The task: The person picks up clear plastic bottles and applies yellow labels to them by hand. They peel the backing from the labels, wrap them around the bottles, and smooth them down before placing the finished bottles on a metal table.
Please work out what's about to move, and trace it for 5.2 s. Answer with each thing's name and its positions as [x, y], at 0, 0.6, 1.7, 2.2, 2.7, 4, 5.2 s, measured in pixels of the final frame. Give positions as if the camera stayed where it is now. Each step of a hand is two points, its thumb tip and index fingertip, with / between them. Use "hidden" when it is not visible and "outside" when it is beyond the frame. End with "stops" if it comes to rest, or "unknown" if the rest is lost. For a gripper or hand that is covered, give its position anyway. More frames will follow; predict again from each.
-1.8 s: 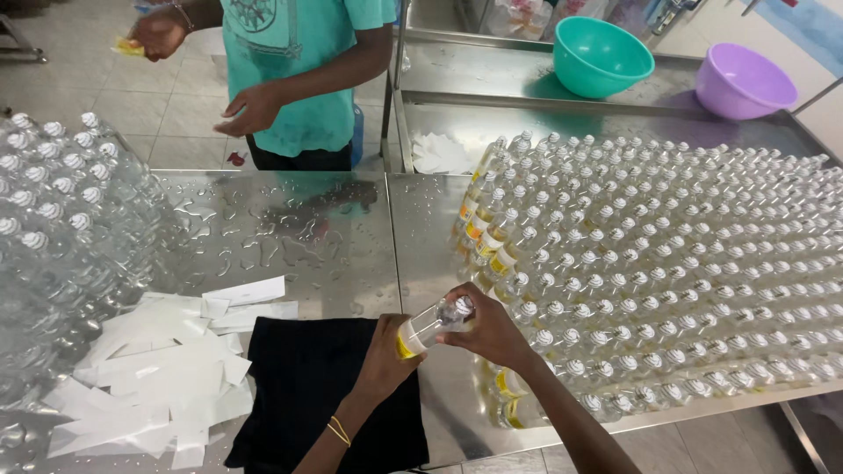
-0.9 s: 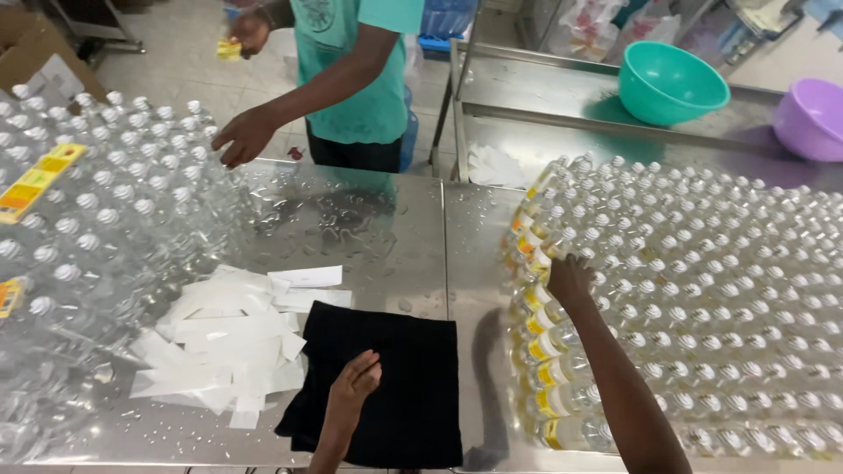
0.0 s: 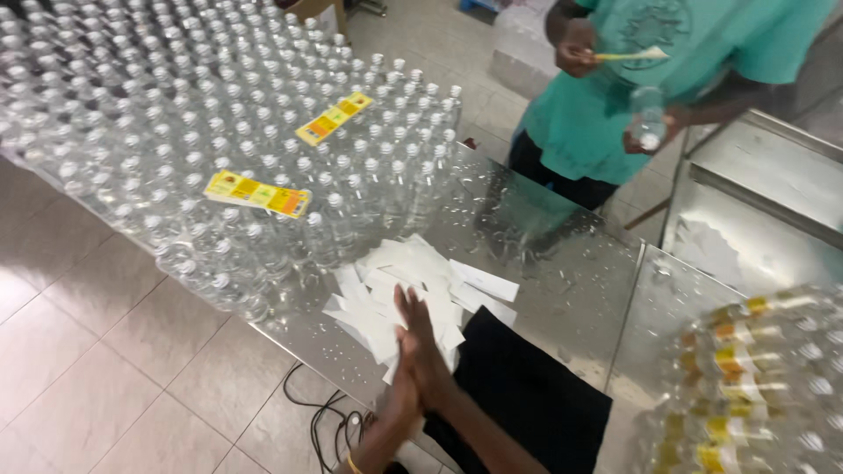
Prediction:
clear plastic bottle: hidden [316, 242] [528, 430] [565, 442] stops
yellow label: hidden [253, 192] [305, 201] [571, 382] [599, 424] [557, 448] [546, 460]
white label backing strip: hidden hidden [313, 203] [573, 380] [603, 426] [559, 448] [548, 461]
left hand: [394, 332]/[422, 308] [300, 253]/[285, 226] [304, 211]/[305, 203] [548, 369]/[547, 359] [587, 415]/[587, 405] [556, 411]/[562, 405] [563, 425]/[567, 415]
right hand: [414, 333]/[416, 291] [306, 240]/[323, 215] [536, 377]/[544, 391] [582, 409]/[597, 386] [598, 433]/[601, 408] [578, 417]/[569, 405] [562, 425]/[564, 423]

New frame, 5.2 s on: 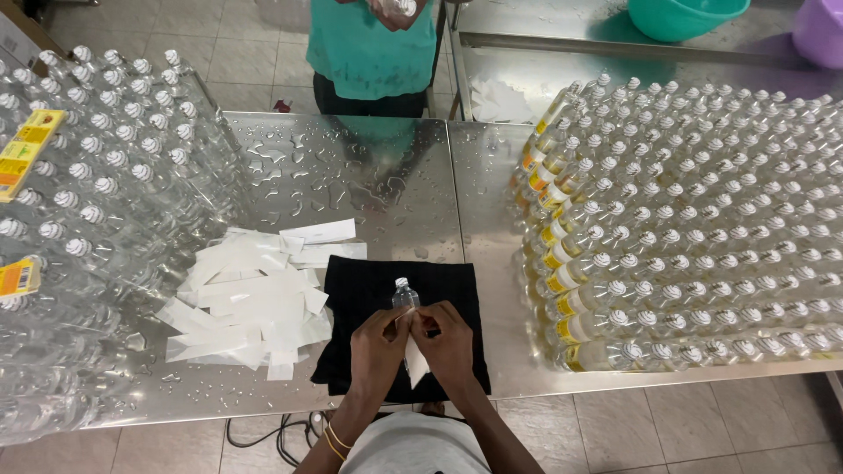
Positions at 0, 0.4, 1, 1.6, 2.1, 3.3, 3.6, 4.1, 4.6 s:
yellow label: [415, 353] [410, 335] [392, 339] [411, 315] [424, 325] [417, 323] [418, 323] [428, 326] [425, 323]
white label backing strip: [415, 353] [411, 335] [392, 338] [409, 315] [418, 325] [407, 314] [410, 320] [423, 323] [423, 324]
left hand: [411, 318]/[412, 308] [386, 314]/[390, 304] [386, 306]/[380, 287] [404, 320]/[406, 303] [405, 315]/[412, 309] [413, 315]/[410, 290] [412, 318]/[417, 297] [415, 319]/[421, 302] [419, 322]/[424, 307]
right hand: [414, 317]/[415, 314] [429, 314]/[429, 310] [439, 314]/[431, 304] [421, 314]/[417, 309] [419, 320]/[416, 316] [428, 321]/[427, 306] [429, 325]/[423, 310] [432, 315]/[426, 308] [428, 317]/[423, 310]

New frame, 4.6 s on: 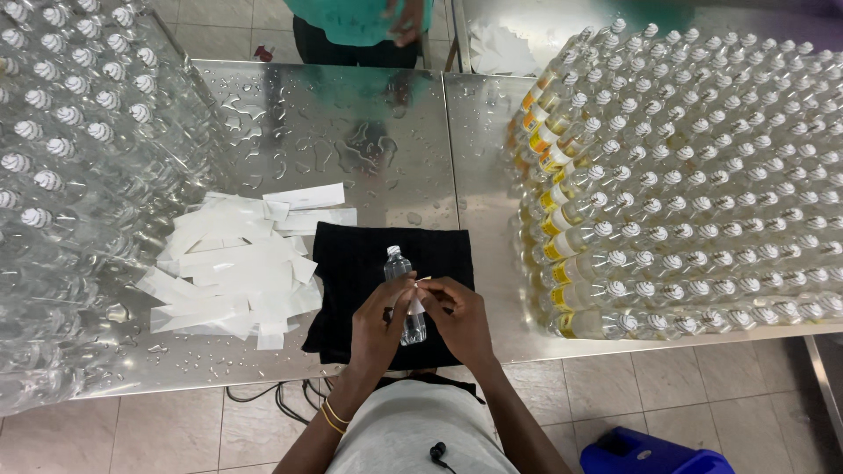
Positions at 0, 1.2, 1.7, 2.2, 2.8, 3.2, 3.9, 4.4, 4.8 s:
yellow label: [416, 296] [421, 297] [425, 282] [412, 297] [464, 277] [448, 276] [420, 298] [430, 299] [412, 316]
white label backing strip: [414, 300] [416, 306] [406, 281] [373, 290] [265, 275] [240, 266] hidden hidden hidden
left hand: [410, 295]/[415, 280] [416, 295]/[420, 286] [370, 276]/[390, 264] [386, 275]/[401, 267] [240, 265]/[233, 270] [361, 294]/[345, 270] [418, 302]/[400, 259] [413, 346]/[422, 348] [394, 323]/[392, 328]
right hand: [419, 290]/[415, 282] [423, 299]/[417, 292] [443, 275]/[437, 274] [429, 286]/[425, 284] [507, 273]/[500, 270] [480, 270]/[474, 268] [432, 301]/[441, 276] [439, 301]/[437, 301] [430, 315]/[429, 314]

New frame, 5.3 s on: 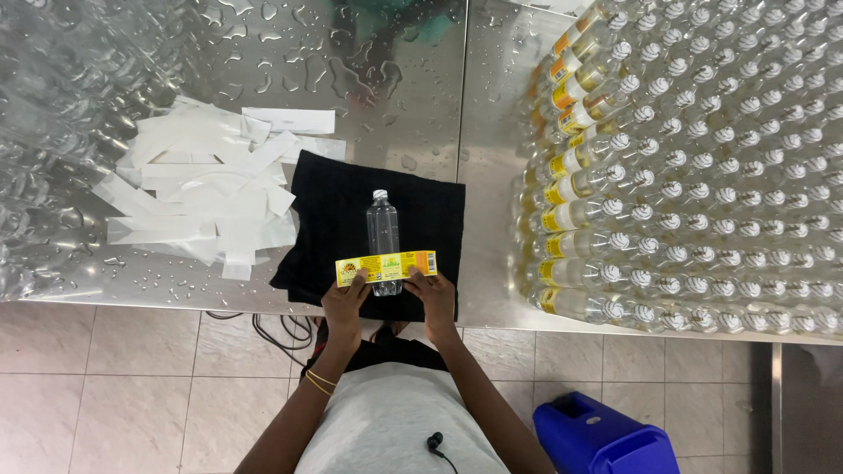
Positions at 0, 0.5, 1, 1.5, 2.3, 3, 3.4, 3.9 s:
clear plastic bottle: [383, 244] [383, 244] [383, 244] [380, 238] [371, 246] [379, 245] [405, 235] [453, 241]
yellow label: [386, 267] [386, 268] [385, 270] [395, 260] [399, 276] [400, 277] [393, 278] [413, 241]
left hand: [366, 270]/[362, 273] [367, 271]/[361, 273] [372, 269]/[364, 275] [370, 266]/[362, 261] [381, 251]/[351, 217] [380, 246]/[359, 205] [422, 242]/[401, 187] [417, 259]/[406, 225]
right hand: [409, 268]/[410, 269] [407, 270]/[411, 269] [400, 271]/[406, 268] [391, 270]/[421, 256] [374, 281]/[405, 232] [409, 287]/[403, 274] [399, 253]/[429, 187] [424, 254]/[474, 219]

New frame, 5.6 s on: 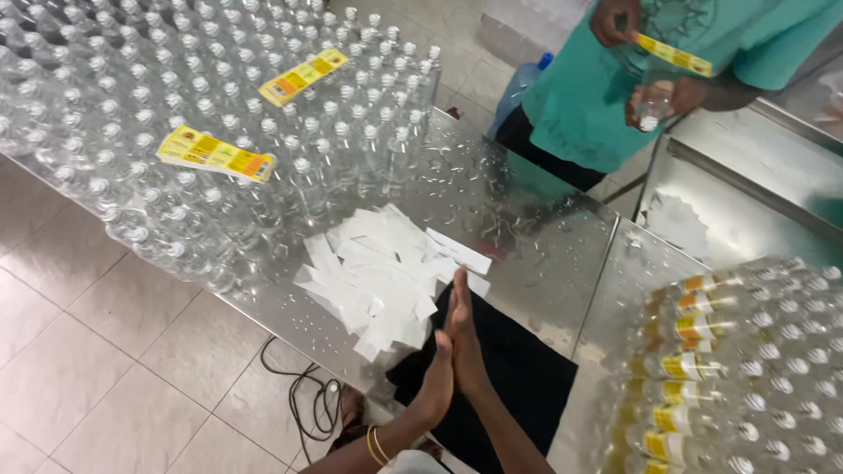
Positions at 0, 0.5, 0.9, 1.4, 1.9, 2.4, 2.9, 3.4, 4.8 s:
clear plastic bottle: hidden [377, 152] [397, 161] [447, 213] [490, 389] stops
yellow label: [217, 154] [217, 154] [217, 154] [218, 156] [326, 191] [527, 331] [570, 377] [558, 389] [534, 392]
white label backing strip: hidden hidden hidden hidden [324, 195] [509, 322] [545, 364] [537, 380] [518, 384]
left hand: [438, 338]/[452, 297] [312, 257]/[345, 231] [263, 195]/[259, 175] [246, 171]/[248, 168] [308, 189]/[299, 173] [501, 317]/[501, 306] [550, 364]/[551, 352] [539, 367]/[541, 357] [533, 365]/[537, 336]
right hand: [479, 311]/[459, 278] [353, 203]/[356, 170] [396, 153]/[412, 140] [464, 216]/[484, 210] [503, 340]/[503, 349] [567, 360]/[569, 343] [562, 380]/[567, 357] [570, 372]/[561, 359] [567, 387]/[556, 382]

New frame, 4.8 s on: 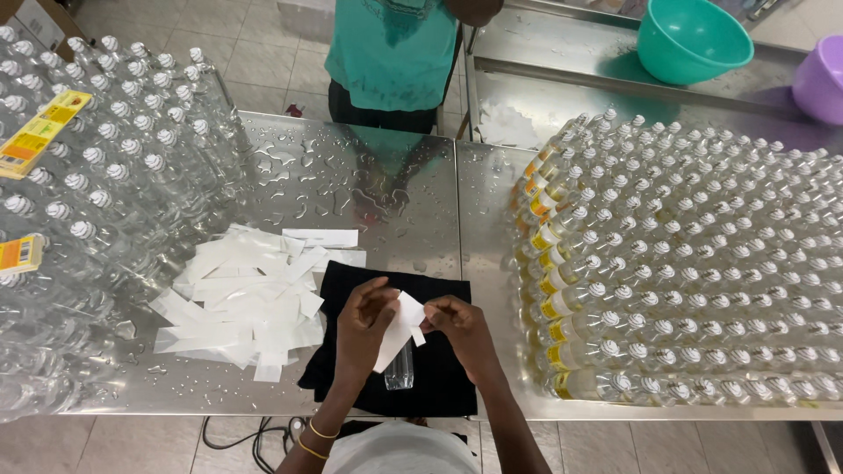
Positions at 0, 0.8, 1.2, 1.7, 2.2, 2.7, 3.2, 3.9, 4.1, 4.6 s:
yellow label: [399, 329] [434, 323] [409, 294] [440, 283] [372, 339] [398, 342] [396, 361] stops
white label backing strip: [399, 329] [418, 317] [372, 299] [255, 276] hidden hidden hidden hidden hidden hidden
left hand: [392, 306]/[385, 279] [408, 322]/[417, 308] [350, 301]/[357, 295] [245, 282]/[212, 280] [363, 332]/[372, 330] [386, 345]/[380, 353] [386, 361]/[375, 366] [384, 363]/[376, 372] [384, 364]/[377, 372] [393, 361]/[381, 361]
right hand: [427, 309]/[420, 310] [420, 322]/[413, 323] [433, 304]/[423, 305] [463, 289]/[458, 289] [420, 358]/[406, 352] [429, 373]/[420, 357] [422, 363]/[424, 360] [421, 362]/[421, 364] [417, 365]/[420, 365] [406, 365]/[428, 359]

